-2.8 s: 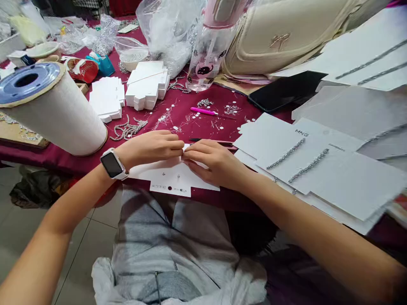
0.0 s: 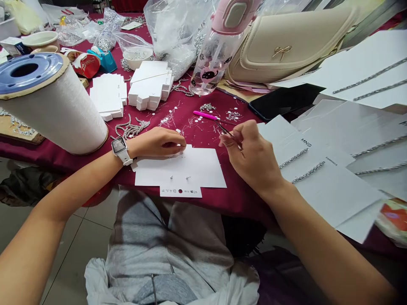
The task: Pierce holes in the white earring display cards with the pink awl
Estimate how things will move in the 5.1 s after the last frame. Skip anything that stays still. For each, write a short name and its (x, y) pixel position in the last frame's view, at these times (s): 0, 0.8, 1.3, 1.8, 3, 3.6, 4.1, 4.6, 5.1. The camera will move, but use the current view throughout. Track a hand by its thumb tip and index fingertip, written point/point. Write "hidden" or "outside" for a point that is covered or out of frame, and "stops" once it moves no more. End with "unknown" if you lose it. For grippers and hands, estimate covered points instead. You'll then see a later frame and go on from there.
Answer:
pink thread snips with black blades: (230, 136) (197, 158) (197, 158) (207, 156) (197, 163) (212, 142) (190, 157) (186, 159) (185, 161)
left hand: (182, 149)/(181, 153) (182, 149)/(183, 153) (183, 150)/(182, 153) (174, 129)/(165, 137) (176, 179)/(185, 171) (163, 156)/(167, 149) (160, 173)/(171, 167) stops
right hand: (221, 137)/(221, 137) (202, 146)/(206, 160) (202, 147)/(207, 160) (206, 161)/(206, 153) (201, 168)/(201, 162) (211, 151)/(206, 142) (192, 161)/(191, 153) (189, 164)/(187, 156) (191, 166)/(186, 159)

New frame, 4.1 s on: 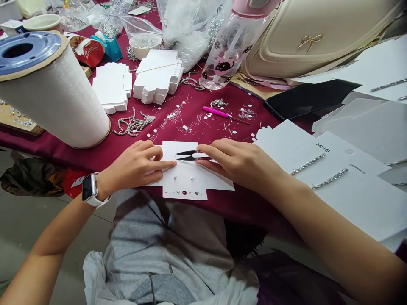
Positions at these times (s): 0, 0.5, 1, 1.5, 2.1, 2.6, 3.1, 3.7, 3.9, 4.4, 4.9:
pink thread snips with black blades: (196, 156) (192, 158) (191, 160) (198, 145) (188, 152) (188, 151) (187, 150) (194, 147) (193, 149) (190, 150) (189, 150)
left hand: (163, 172)/(176, 166) (164, 173)/(175, 165) (164, 173)/(176, 165) (158, 156)/(170, 149) (159, 157)/(169, 150) (159, 158)/(169, 154) (161, 160)/(171, 154) (168, 149)/(169, 151) (169, 148)/(169, 150) (172, 147)/(169, 146) (173, 148)/(170, 147)
right hand: (199, 160)/(198, 152) (195, 164)/(193, 155) (198, 166)/(192, 159) (197, 138)/(205, 155) (190, 140)/(200, 153) (190, 139)/(201, 151) (188, 138)/(200, 152) (197, 134)/(205, 151) (196, 136)/(204, 151) (192, 137)/(203, 152) (191, 136)/(202, 152)

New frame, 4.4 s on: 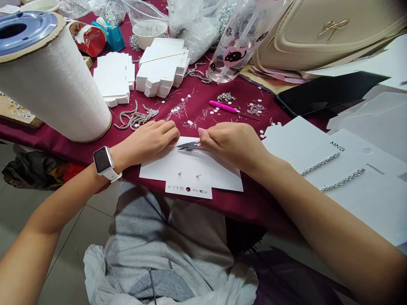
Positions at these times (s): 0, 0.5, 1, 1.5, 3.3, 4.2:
white earring display card with silver earrings: (189, 168) (190, 167) (190, 167) (190, 165) outside (260, 48)
pink thread snips with black blades: (195, 145) (194, 145) (195, 144) (220, 123) (233, 118) hidden
left hand: (176, 142)/(173, 141) (176, 143)/(173, 142) (175, 142)/(173, 141) (161, 122)/(161, 121) (160, 127)/(162, 122) (234, 78)/(221, 102)
right hand: (198, 131)/(208, 148) (197, 131)/(207, 148) (199, 130)/(208, 146) (224, 120)/(227, 131) unknown

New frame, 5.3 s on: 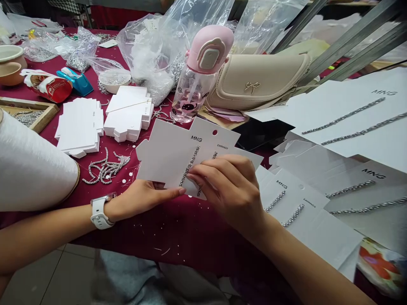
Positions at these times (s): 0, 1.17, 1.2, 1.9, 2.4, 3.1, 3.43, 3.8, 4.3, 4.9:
right hand: (193, 173)/(190, 174) (191, 176)/(184, 176) (192, 176)/(183, 176) (193, 176)/(186, 175) (192, 176)/(186, 178) (188, 179)/(184, 180) (188, 180)/(182, 179) (187, 179)/(180, 179) (186, 179)/(178, 179) (190, 175)/(182, 176)

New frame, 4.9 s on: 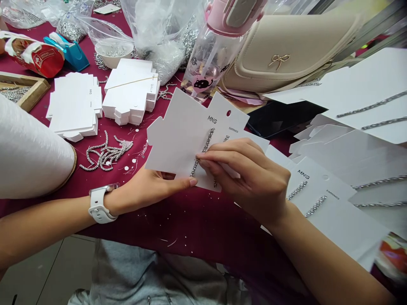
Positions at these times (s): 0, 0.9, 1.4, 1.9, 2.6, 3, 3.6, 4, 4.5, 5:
white earring display card with silver earrings: (204, 143) (213, 139) (225, 120) (223, 104) (198, 128) (195, 133) (197, 139) stops
left hand: (207, 180)/(200, 163) (200, 178)/(201, 169) (191, 170)/(179, 177) (201, 169)/(184, 180) (205, 170)/(209, 160) (202, 170)/(208, 154) (201, 176)/(205, 154) (202, 177)/(205, 153) (202, 179)/(204, 149) (200, 179)/(201, 153)
right hand: (206, 161)/(198, 161) (231, 158)/(221, 152) (292, 125)/(284, 108) (271, 142)/(273, 114) (217, 156)/(210, 148) (213, 156)/(204, 152) (211, 161)/(208, 162) (204, 165)/(199, 167) (204, 167)/(193, 167) (207, 165)/(196, 166)

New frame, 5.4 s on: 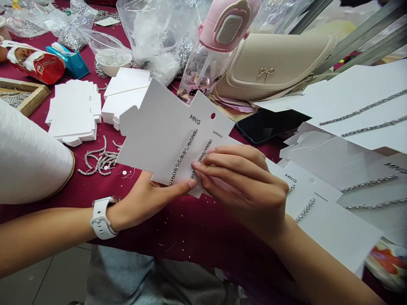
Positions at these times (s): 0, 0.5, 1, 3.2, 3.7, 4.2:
white earring display card with silver earrings: (190, 144) (191, 145) (189, 144) hidden (211, 150) (218, 143)
left hand: (199, 182)/(202, 157) (200, 182)/(198, 163) (197, 179)/(196, 165) unknown
right hand: (200, 171)/(191, 170) (199, 171)/(191, 173) (203, 165)/(194, 167) (212, 173)/(219, 145) (343, 141)/(222, 135) (260, 149)/(243, 129)

